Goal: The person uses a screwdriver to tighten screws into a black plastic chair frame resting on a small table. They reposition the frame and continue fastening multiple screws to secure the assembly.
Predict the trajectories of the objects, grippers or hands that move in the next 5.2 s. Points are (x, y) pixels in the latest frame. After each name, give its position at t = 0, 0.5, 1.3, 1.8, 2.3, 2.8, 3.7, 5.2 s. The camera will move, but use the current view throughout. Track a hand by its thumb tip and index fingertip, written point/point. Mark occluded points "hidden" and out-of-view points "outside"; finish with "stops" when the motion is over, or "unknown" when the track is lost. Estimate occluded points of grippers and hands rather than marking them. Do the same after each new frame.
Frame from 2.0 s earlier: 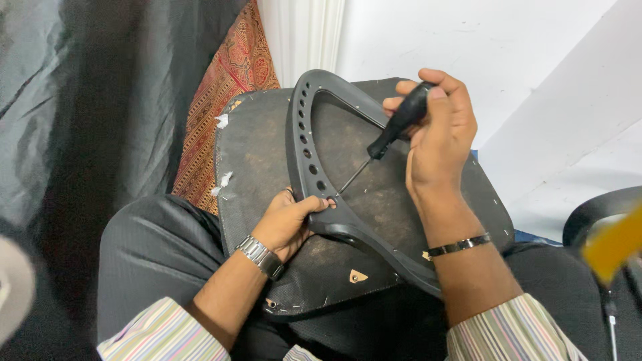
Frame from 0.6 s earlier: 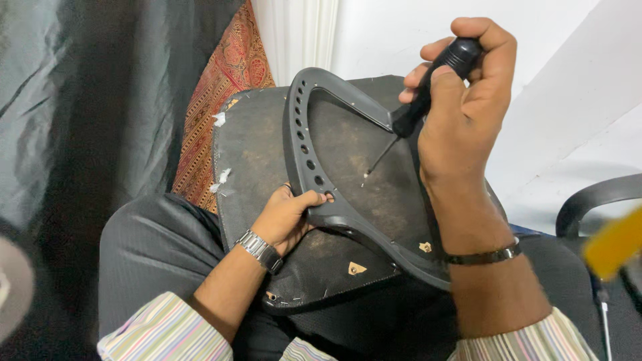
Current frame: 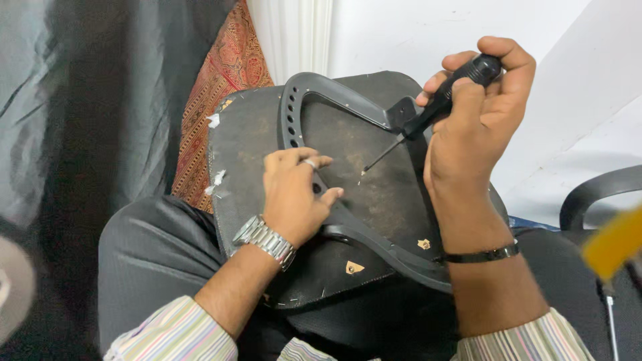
black-handled screwdriver: (426, 117) (463, 127) (483, 142) (331, 202) (407, 230) (359, 216) (344, 134) (324, 120)
black plastic chair armrest frame: (319, 189) (319, 189) (319, 189) (312, 183) (297, 177) (304, 200) (324, 208) (321, 209)
left hand: (338, 194)/(326, 161) (365, 176)/(367, 170) (343, 162)/(349, 141) (283, 151)/(265, 148) (267, 159)/(262, 153) (242, 153)/(258, 162) (278, 176)/(287, 187) (283, 182)/(289, 188)
right hand: (462, 82)/(486, 42) (511, 90)/(540, 58) (537, 97)/(562, 70) (300, 228)/(340, 214) (300, 243)/(325, 207) (355, 261)/(338, 200) (346, 105)/(364, 68) (314, 100)/(331, 33)

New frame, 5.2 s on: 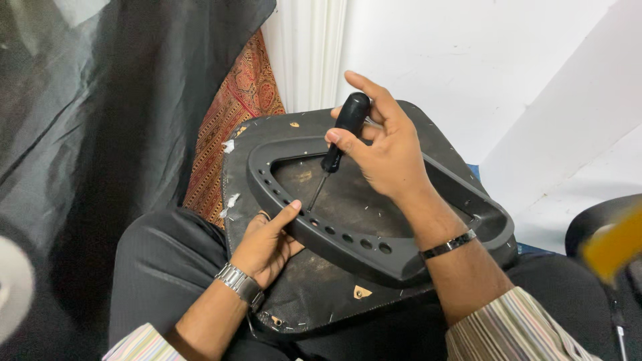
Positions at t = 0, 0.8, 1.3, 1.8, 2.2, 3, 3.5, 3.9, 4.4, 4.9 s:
black-handled screwdriver: (337, 150) (333, 157) (343, 154) (349, 153) (344, 152) (342, 152) (345, 150) (343, 151) (354, 151) (369, 143)
right hand: (329, 131)/(348, 73) (344, 106)/(355, 87) (360, 99)/(368, 80) (383, 101)/(377, 84) (372, 106)/(367, 91) (361, 101)/(364, 82) (378, 111)/(372, 86) (367, 103)/(367, 76) (379, 101)/(385, 80) (374, 122)/(407, 77)

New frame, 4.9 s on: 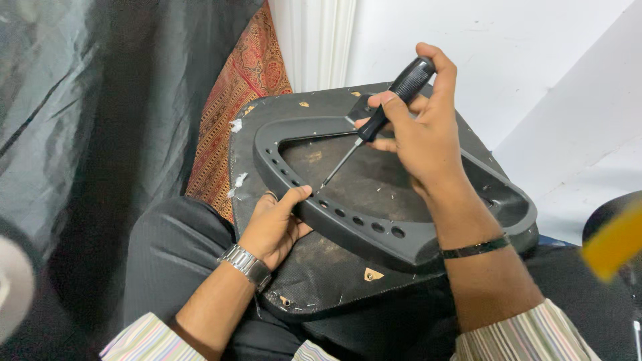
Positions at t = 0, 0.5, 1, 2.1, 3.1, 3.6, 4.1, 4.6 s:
black-handled screwdriver: (379, 120) (425, 122) (438, 125) (523, 134) (440, 204) (467, 203) (402, 134) (419, 138)
black plastic chair armrest frame: (338, 217) (336, 224) (352, 231) (333, 225) (330, 221) (338, 231) (351, 233) (354, 234)
left hand: (305, 189)/(308, 190) (301, 203)/(267, 230) (372, 188)/(359, 171) (304, 144)/(310, 129) (264, 166)/(264, 178) (283, 182)/(300, 189) (284, 180)/(292, 189) (287, 182)/(294, 189)
right hand: (386, 96)/(423, 47) (440, 99)/(486, 52) (461, 98)/(507, 57) (542, 115)/(590, 74) (375, 253)/(357, 227) (394, 262)/(375, 224) (382, 143)/(388, 122) (429, 92)/(452, 66)

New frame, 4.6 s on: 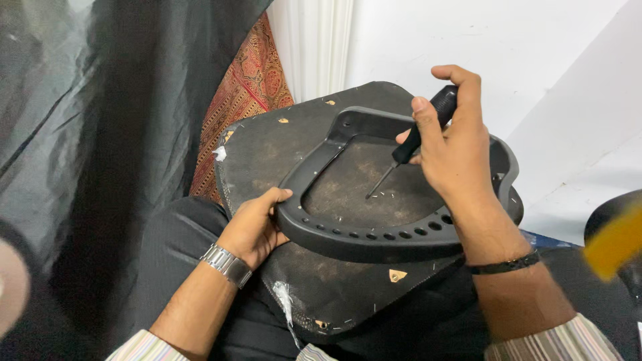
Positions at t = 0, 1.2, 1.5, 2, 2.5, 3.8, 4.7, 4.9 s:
black-handled screwdriver: (411, 143) (375, 129) (356, 140) (339, 140) (328, 141) (328, 138) (337, 140) (331, 136)
left hand: (287, 192)/(294, 199) (285, 178)/(301, 193) (286, 181)/(306, 194) (287, 185)/(304, 197) (287, 188)/(301, 201) (292, 200)/(307, 199) stops
right hand: (417, 99)/(438, 73) (376, 113)/(445, 58) (349, 134)/(405, 76) (327, 124)/(367, 76) (339, 105)/(347, 63) (331, 80)/(331, 58) (349, 76)/(347, 61) (355, 76)/(346, 55)

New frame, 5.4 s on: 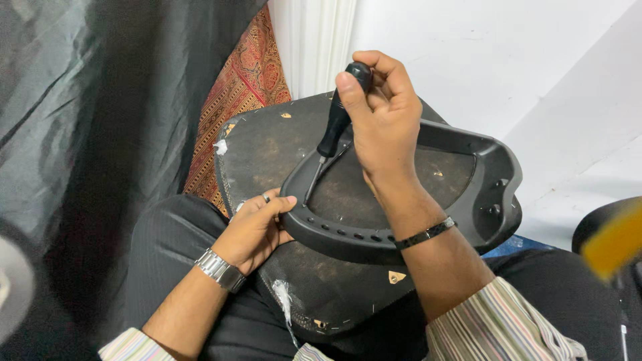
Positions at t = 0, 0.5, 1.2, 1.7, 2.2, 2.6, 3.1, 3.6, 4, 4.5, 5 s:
black-handled screwdriver: (332, 135) (334, 137) (343, 137) (344, 139) (382, 127) (410, 128) (476, 126) (477, 161) (432, 253) (424, 221) (462, 232)
black plastic chair armrest frame: (357, 242) (357, 243) (357, 241) (356, 242) (356, 242) (350, 240) (350, 240) (346, 239) (310, 228) (324, 247) (359, 262)
worn black chair seat board: (359, 201) (359, 201) (359, 201) (359, 201) (359, 201) (359, 201) (359, 201) (359, 201) (363, 183) (338, 198) (345, 203)
left hand: (291, 198)/(302, 196) (293, 200)/(303, 197) (292, 199)/(303, 197) (291, 198)/(299, 199) (292, 197)/(302, 196) (319, 194)/(310, 160) (359, 184)/(367, 180) (348, 170)/(350, 152) (308, 162)/(283, 172) (294, 188)/(281, 207) (316, 188)/(315, 206)
right hand: (346, 72)/(354, 50) (356, 74)/(350, 55) (383, 91)/(363, 65) (365, 92)/(373, 56) (425, 88)/(413, 52) (469, 87)/(462, 51) (555, 91)/(556, 58) (515, 80)/(493, 94) (314, 256)/(333, 211) (367, 273)/(340, 241) (406, 262)/(372, 256)

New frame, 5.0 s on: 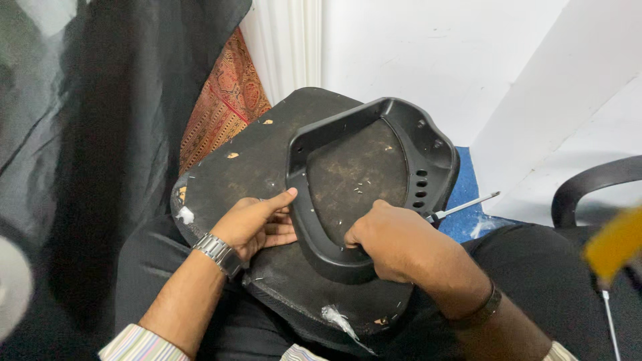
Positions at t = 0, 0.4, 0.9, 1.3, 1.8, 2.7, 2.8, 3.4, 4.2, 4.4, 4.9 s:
black-handled screwdriver: (433, 218) (371, 187) (340, 165) (344, 144) (336, 147) (335, 155) (333, 153) (340, 153) (331, 152) stops
black plastic chair armrest frame: (339, 259) (349, 267) (355, 271) (354, 270) (356, 272) stops
left hand: (292, 192)/(294, 210) (292, 196)/(304, 206) (296, 196)/(304, 207) (299, 204)/(297, 209) stops
right hand: (384, 254)/(352, 252) (384, 210)/(358, 196) (325, 137)/(339, 110) (341, 131)/(377, 71) (329, 139)/(351, 78) (331, 112)/(362, 86) (331, 111)/(357, 85) (356, 98)/(353, 86) (334, 100)/(338, 78) (360, 93)/(342, 81) (372, 89)/(349, 77)

